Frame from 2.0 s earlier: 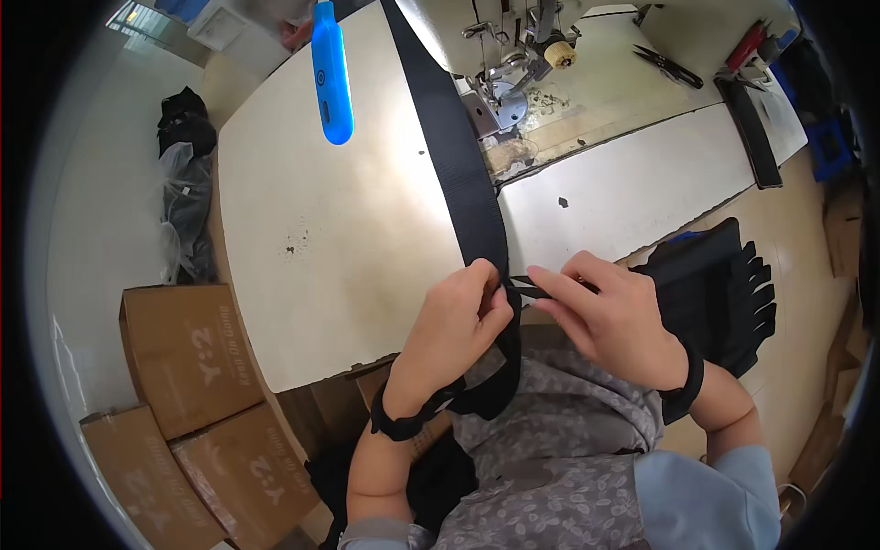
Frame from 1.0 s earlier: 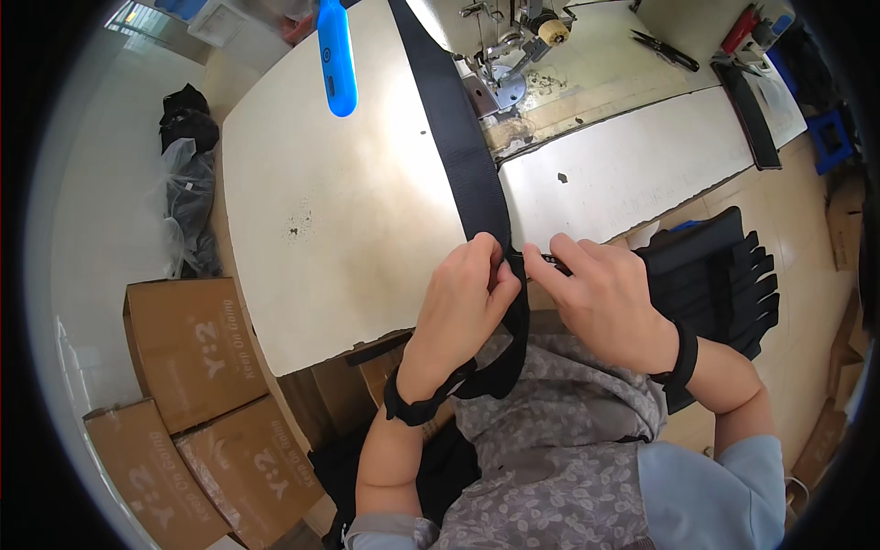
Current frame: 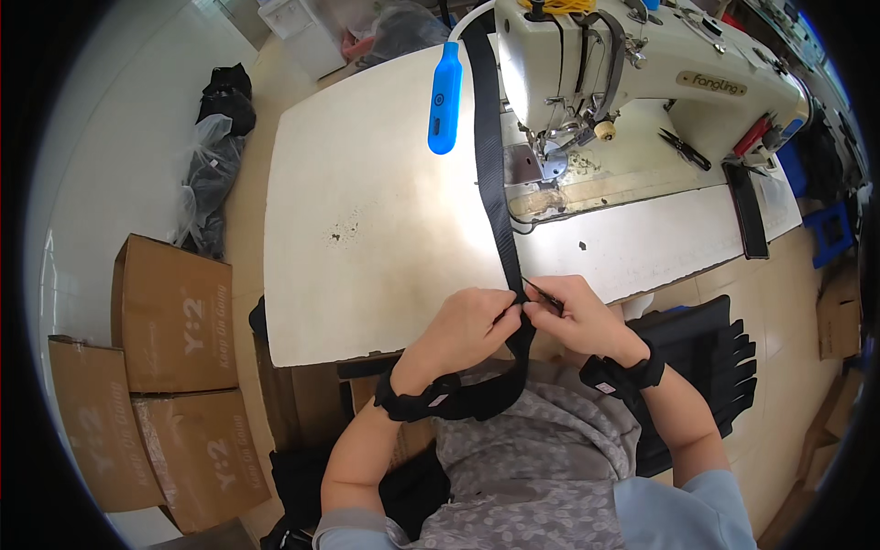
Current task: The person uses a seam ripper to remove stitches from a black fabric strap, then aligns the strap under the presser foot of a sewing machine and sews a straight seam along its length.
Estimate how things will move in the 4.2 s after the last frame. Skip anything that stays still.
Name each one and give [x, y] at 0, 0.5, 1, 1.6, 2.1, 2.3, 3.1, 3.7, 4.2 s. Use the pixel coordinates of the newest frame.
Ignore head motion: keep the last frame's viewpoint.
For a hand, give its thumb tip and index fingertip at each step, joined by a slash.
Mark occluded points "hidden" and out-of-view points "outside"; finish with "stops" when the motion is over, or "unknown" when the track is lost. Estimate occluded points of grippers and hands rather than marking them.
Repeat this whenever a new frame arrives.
black fabric strap: [512, 268] [508, 264] [519, 257] [521, 257] [520, 257] [519, 258] [514, 314] [526, 257] [527, 263]
black and yellow thread snips: [549, 298] [544, 313] [577, 295] [572, 303] [572, 302] [581, 296] [576, 327] [575, 315] [576, 313]
left hand: [517, 312]/[502, 316] [513, 311]/[509, 295] [528, 299]/[520, 289] [528, 302]/[522, 292] [529, 302]/[521, 290] [529, 301]/[521, 289] [498, 342]/[481, 345] [533, 314]/[528, 299] [529, 314]/[526, 299]
right hand: [531, 310]/[539, 303] [528, 326]/[534, 322] [573, 305]/[570, 277] [576, 322]/[559, 287] [569, 323]/[557, 289] [562, 308]/[569, 282] [557, 337]/[562, 331] [560, 320]/[571, 301] [577, 330]/[566, 298]

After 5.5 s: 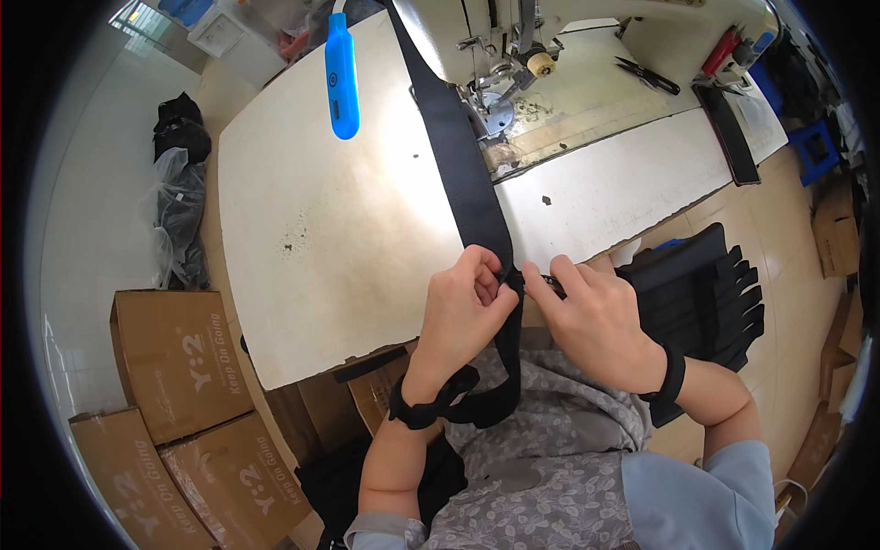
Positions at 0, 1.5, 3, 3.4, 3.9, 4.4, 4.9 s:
black fabric strap: [487, 235] [476, 248] [479, 219] [481, 218] [480, 225] [475, 245] [485, 260]
black and yellow thread snips: [549, 282] [533, 284] [550, 267] [550, 267] [549, 249] [527, 285] [531, 297]
left hand: [506, 288]/[494, 273] [492, 301]/[477, 304] [503, 276]/[491, 258] [509, 277]/[493, 260] [508, 273]/[492, 256] [492, 300]/[477, 290] [482, 310]/[479, 304]
right hand: [558, 305]/[540, 266] [509, 299]/[522, 293] [563, 290]/[542, 253] [560, 289]/[539, 252] [527, 275]/[541, 251] [508, 296]/[514, 290] [520, 314]/[527, 308]

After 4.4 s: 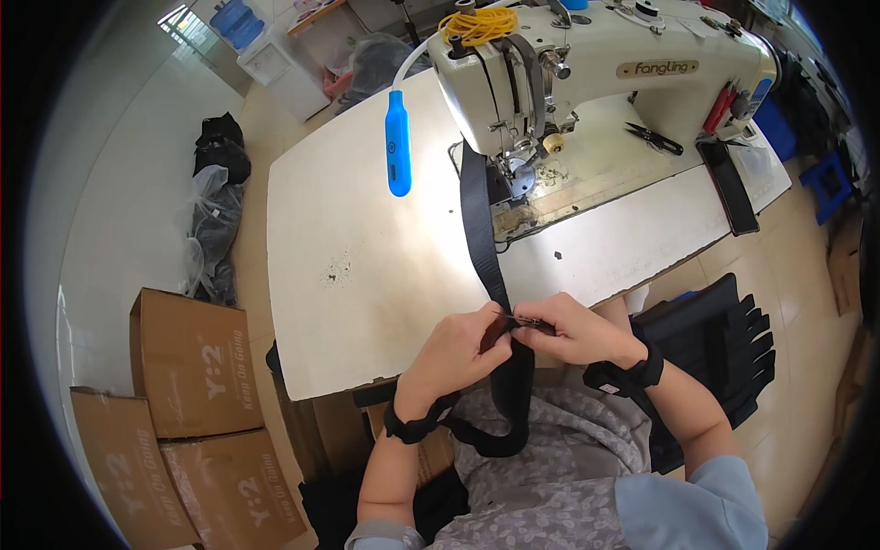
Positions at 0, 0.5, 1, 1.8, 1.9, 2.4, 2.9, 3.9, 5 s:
black fabric strap: [495, 290] [503, 304] [504, 295] [508, 278] [507, 278] [508, 277] [502, 278] [515, 299] [503, 268]
black and yellow thread snips: [536, 326] [541, 337] [540, 328] [563, 305] [558, 307] [562, 302] [555, 300] [560, 323] [557, 297]
left hand: [507, 338]/[494, 329] [497, 346]/[495, 340] [516, 334]/[506, 327] [518, 312]/[508, 311] [520, 313]/[508, 320] [521, 311]/[509, 312] [519, 308]/[507, 312] [527, 344]/[516, 343] [516, 300]/[515, 292]
right hand: [519, 334]/[526, 330] [529, 351]/[537, 346] [525, 332]/[530, 326] [554, 316]/[561, 292] [550, 320]/[556, 297] [556, 314]/[556, 293] [552, 312]/[552, 292] [538, 339]/[549, 331] [552, 311]/[553, 285]

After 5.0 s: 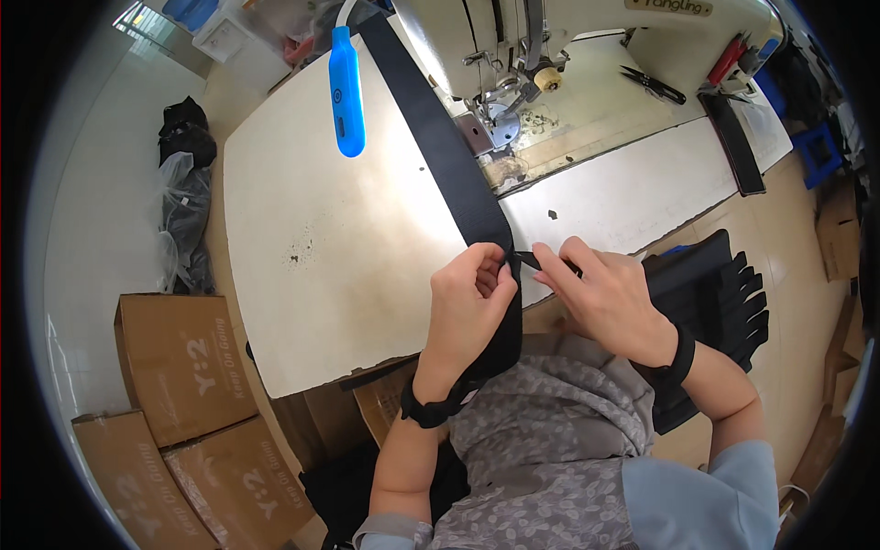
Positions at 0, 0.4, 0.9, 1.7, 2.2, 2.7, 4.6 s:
black fabric strap: [487, 231] [487, 233] [490, 233] [491, 233] [489, 231] [455, 258] [461, 264]
black and yellow thread snips: [553, 264] [551, 262] [553, 262] [551, 265] [553, 241] [490, 280] [509, 285]
left hand: [505, 268]/[502, 258] [507, 268]/[502, 259] [509, 267]/[502, 258] [509, 265]/[502, 258] [516, 266]/[503, 267] [480, 291]/[472, 294] [485, 299]/[479, 284]
right hand: [547, 280]/[548, 250] [571, 287]/[552, 250] [570, 286]/[552, 248] [565, 288]/[550, 252] [529, 268]/[545, 242] [482, 290]/[493, 278] [499, 299]/[500, 281]

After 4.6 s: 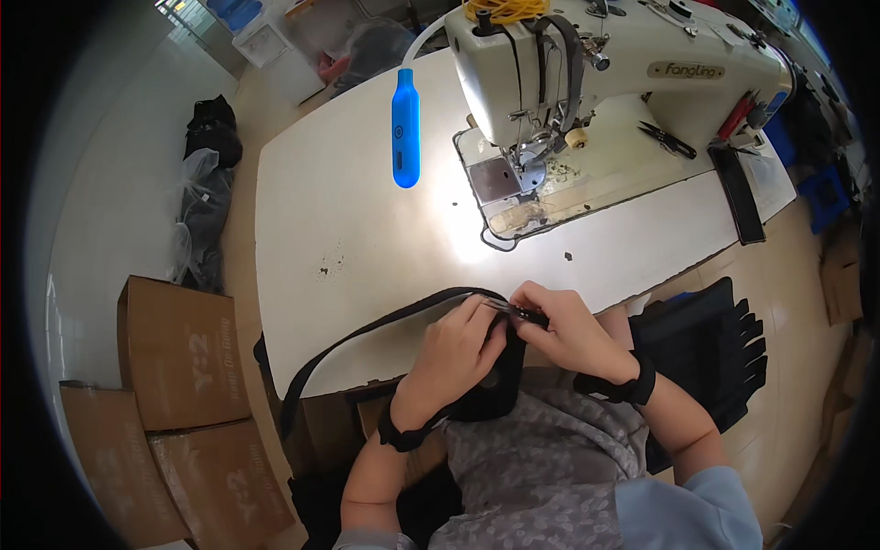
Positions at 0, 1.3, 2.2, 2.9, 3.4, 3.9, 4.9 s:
black fabric strap: [484, 293] [529, 288] [531, 293] [532, 295] [522, 279] [518, 342] [480, 351]
black and yellow thread snips: [525, 315] [562, 328] [562, 331] [565, 327] [636, 195] stops
left hand: [502, 326]/[498, 312] [514, 328]/[520, 289] [517, 326]/[525, 283] [518, 326]/[527, 281] [516, 313]/[516, 284] [511, 373]/[501, 370] [389, 278]/[348, 207]
right hand: [515, 327]/[517, 311] [558, 343]/[557, 315] [571, 350]/[554, 316] [567, 343]/[554, 315] [591, 247]/[599, 225] [526, 372]/[540, 369] [519, 401]/[517, 395]

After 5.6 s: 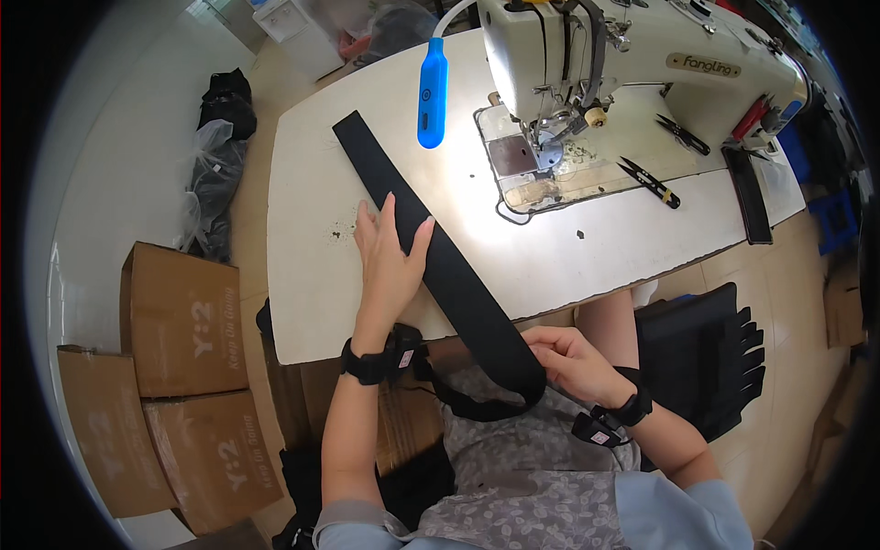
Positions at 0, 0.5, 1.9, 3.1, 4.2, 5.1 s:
black fabric strap: [503, 352] [511, 338] [512, 292] [522, 243] [525, 243] [520, 283]
black and yellow thread snips: [650, 183] [650, 183] [650, 183] [650, 183] [575, 270] [562, 304]
left hand: [418, 227]/[384, 196] [512, 362]/[498, 341] [528, 337]/[500, 285] [530, 273]/[532, 259] [525, 261]/[519, 263] [419, 284]/[423, 282]
right hand: [528, 350]/[504, 347] [534, 352]/[515, 340] [536, 280]/[539, 284] [537, 267]/[536, 274] [563, 282]/[577, 264] [533, 302]/[550, 304]

